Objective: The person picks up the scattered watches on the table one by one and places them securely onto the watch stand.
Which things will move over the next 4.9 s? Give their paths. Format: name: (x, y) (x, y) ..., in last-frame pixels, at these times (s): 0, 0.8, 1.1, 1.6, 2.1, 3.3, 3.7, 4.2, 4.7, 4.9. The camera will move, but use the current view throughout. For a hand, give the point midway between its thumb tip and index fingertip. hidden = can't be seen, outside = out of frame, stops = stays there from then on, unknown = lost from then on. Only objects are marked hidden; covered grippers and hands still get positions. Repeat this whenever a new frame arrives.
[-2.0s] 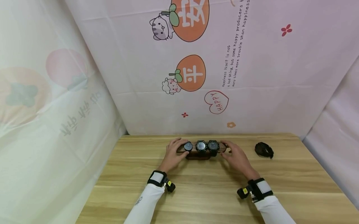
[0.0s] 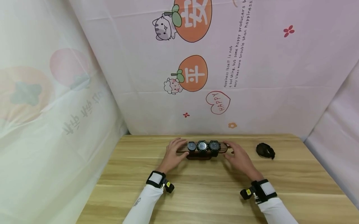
left hand: (192, 147) (180, 152) (178, 153) (176, 156) (176, 158) (178, 159) stops
right hand: (227, 148) (246, 150) (256, 150) (270, 151) (272, 153) (270, 156) stops

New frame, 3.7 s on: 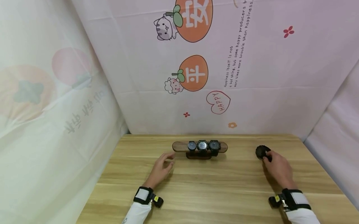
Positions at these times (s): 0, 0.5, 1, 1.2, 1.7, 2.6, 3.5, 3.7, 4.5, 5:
chunky black sports watch: (263, 152) (262, 154) (262, 154) (262, 155) (261, 153) (257, 154) (250, 157) (248, 158) (242, 158) (239, 160)
left hand: (178, 158) (178, 159) (178, 159) (178, 160) (179, 160) (180, 160) (183, 160) (183, 160) (186, 161) (191, 161)
right hand: (269, 156) (269, 157) (267, 157) (268, 157) (268, 156) (266, 156) (259, 158) (258, 159) (251, 159) (248, 160)

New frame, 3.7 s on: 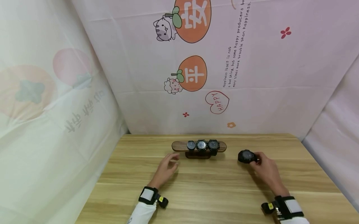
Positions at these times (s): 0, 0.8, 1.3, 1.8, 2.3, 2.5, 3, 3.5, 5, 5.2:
chunky black sports watch: (247, 157) (241, 157) (237, 159) (231, 160) (225, 160) (224, 160) (220, 162) (216, 163) (212, 164) (211, 164)
left hand: (182, 159) (185, 160) (190, 160) (194, 160) (197, 159) (199, 159) (204, 158) (207, 158) (210, 160) (210, 160)
right hand: (256, 158) (250, 159) (246, 159) (240, 161) (235, 161) (233, 161) (229, 163) (226, 164) (221, 165) (221, 165)

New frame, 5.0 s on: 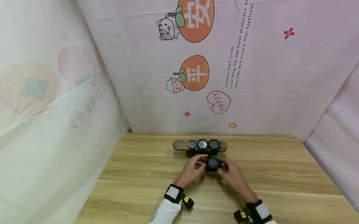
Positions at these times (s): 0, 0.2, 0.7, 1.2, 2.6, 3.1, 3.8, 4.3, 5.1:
chunky black sports watch: (213, 164) (212, 164) (211, 163) (211, 162) (209, 161) (209, 162) (207, 161) (204, 161) (196, 158)
left hand: (210, 160) (210, 160) (209, 160) (209, 160) (209, 160) (211, 162) (210, 162) (207, 160) (198, 158)
right hand: (222, 165) (222, 164) (222, 164) (217, 162) (212, 161) (213, 162) (215, 160) (228, 149) (227, 148)

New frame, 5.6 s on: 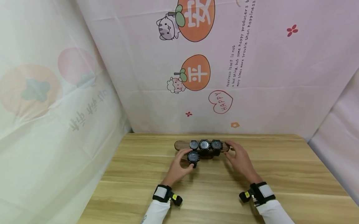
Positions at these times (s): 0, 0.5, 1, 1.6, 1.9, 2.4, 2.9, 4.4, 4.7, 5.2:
chunky black sports watch: (194, 157) (189, 156) (184, 157) (179, 156) (177, 155) (173, 153) (172, 150) (176, 144) stops
left hand: (196, 157) (192, 157) (187, 156) (182, 156) (179, 155) (176, 154) (175, 150) (179, 144) stops

